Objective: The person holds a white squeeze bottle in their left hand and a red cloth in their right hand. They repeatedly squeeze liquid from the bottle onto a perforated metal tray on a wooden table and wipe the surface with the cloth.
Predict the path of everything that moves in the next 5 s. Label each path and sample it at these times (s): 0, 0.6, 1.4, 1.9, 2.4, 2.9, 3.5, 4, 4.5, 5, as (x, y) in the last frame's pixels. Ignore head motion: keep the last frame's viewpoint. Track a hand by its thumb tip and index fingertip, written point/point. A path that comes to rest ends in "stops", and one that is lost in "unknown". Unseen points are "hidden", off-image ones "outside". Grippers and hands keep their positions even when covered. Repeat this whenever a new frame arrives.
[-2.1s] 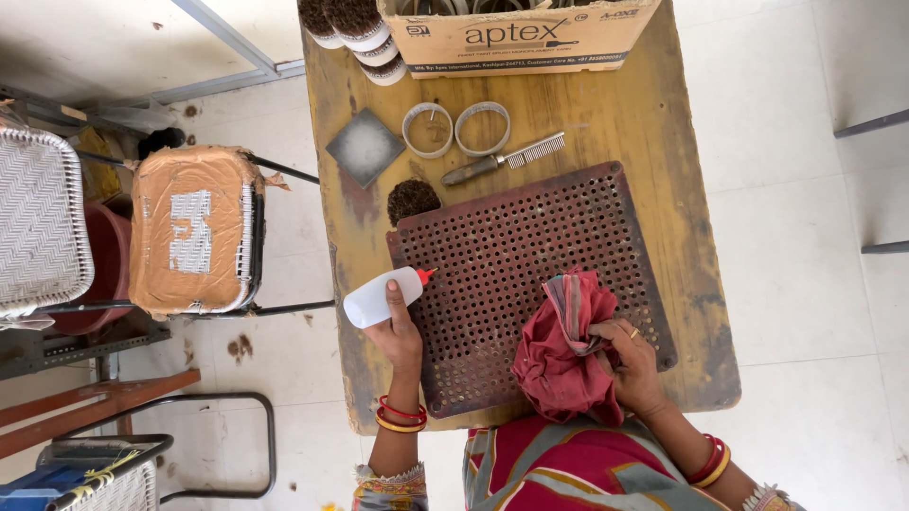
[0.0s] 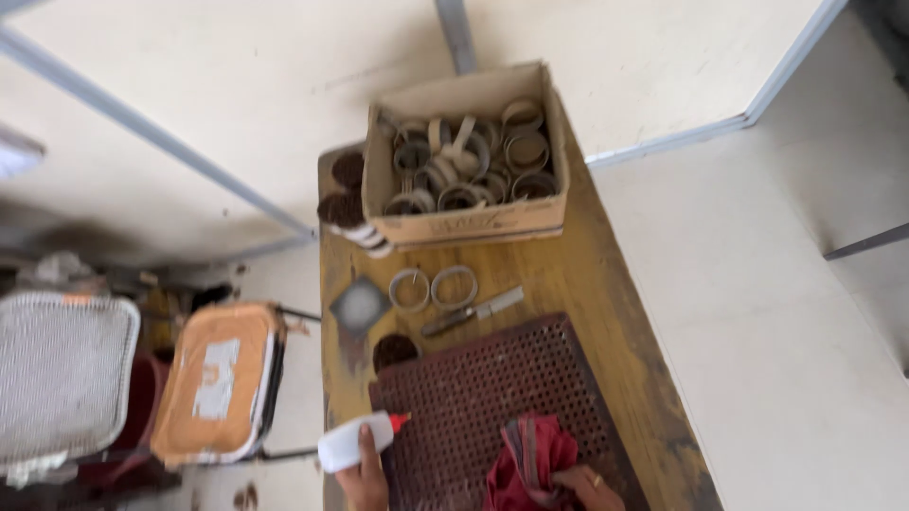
white squeeze bottle with red nozzle: (357, 441) (362, 401) (365, 418) (368, 416) (365, 408) (365, 409) (363, 402) (361, 395) stops
red cloth: (530, 466) (543, 482) stops
left hand: (364, 424)/(364, 420) (367, 392)/(373, 388) (371, 408)/(373, 402) (374, 405)/(377, 401) (370, 399)/(375, 394) (372, 398)/(376, 394) (370, 392)/(373, 387) (368, 384)/(371, 379) stops

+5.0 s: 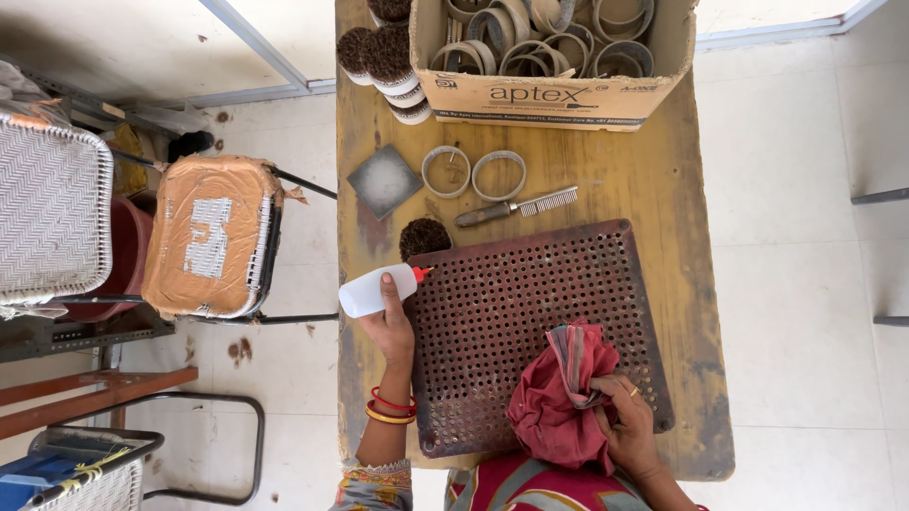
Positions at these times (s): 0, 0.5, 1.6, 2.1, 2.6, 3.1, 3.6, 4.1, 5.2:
white squeeze bottle with red nozzle: (379, 290) (381, 289) (375, 295) (376, 297) (378, 297) (376, 306) (378, 307) (377, 315) (378, 322)
left hand: (386, 278)/(391, 277) (389, 276)/(392, 273) (383, 282)/(386, 281) (382, 285)/(386, 282) (384, 286)/(389, 284) (382, 295)/(386, 292) (384, 297)/(388, 294) (381, 304)/(386, 300) (384, 311)/(393, 308)

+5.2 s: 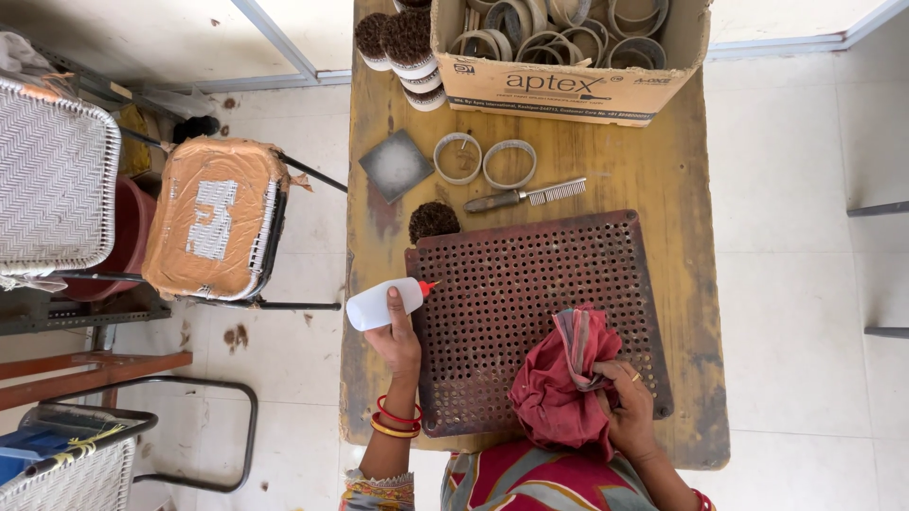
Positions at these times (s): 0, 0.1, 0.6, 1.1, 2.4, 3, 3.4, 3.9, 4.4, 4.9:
white squeeze bottle with red nozzle: (385, 304) (385, 304) (388, 310) (388, 313) (389, 322) (390, 326) (390, 327) stops
left hand: (392, 293)/(400, 291) (392, 293)/(399, 291) (395, 298)/(401, 296) (394, 302)/(400, 299) (397, 312)/(404, 310) (397, 316)/(403, 314) (396, 315)/(402, 313) (398, 321)/(401, 318) stops

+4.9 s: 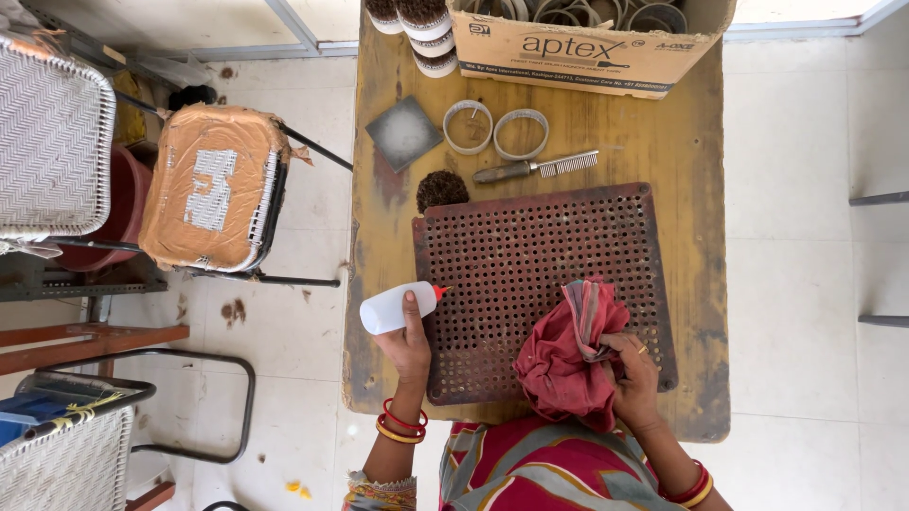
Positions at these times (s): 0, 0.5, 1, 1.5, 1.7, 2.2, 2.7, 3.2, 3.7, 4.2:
white squeeze bottle with red nozzle: (399, 307) (398, 316) (397, 316) (399, 318) (393, 321) (394, 328) (398, 324) (397, 325) (393, 325) (376, 346)
red cloth: (571, 353) (571, 354) (571, 354) (570, 354) (570, 352) (572, 351) (572, 353) (572, 353) (546, 343) (486, 333)
left hand: (410, 297)/(409, 295) (407, 307)/(403, 301) (407, 307)/(404, 302) (409, 307)/(408, 304) (404, 311)/(402, 307) (400, 318)/(406, 314) (404, 314)/(408, 311) (404, 315)/(408, 311) (397, 317)/(398, 311) (364, 342)/(390, 330)
right hand: (602, 360)/(602, 340) (603, 358)/(604, 339) (603, 359)/(604, 340) (602, 360)/(602, 340) (602, 358)/(603, 339) (603, 355)/(604, 336) (604, 358)/(604, 338) (604, 357)/(605, 338) (570, 347)/(562, 324) (465, 324)/(460, 311)

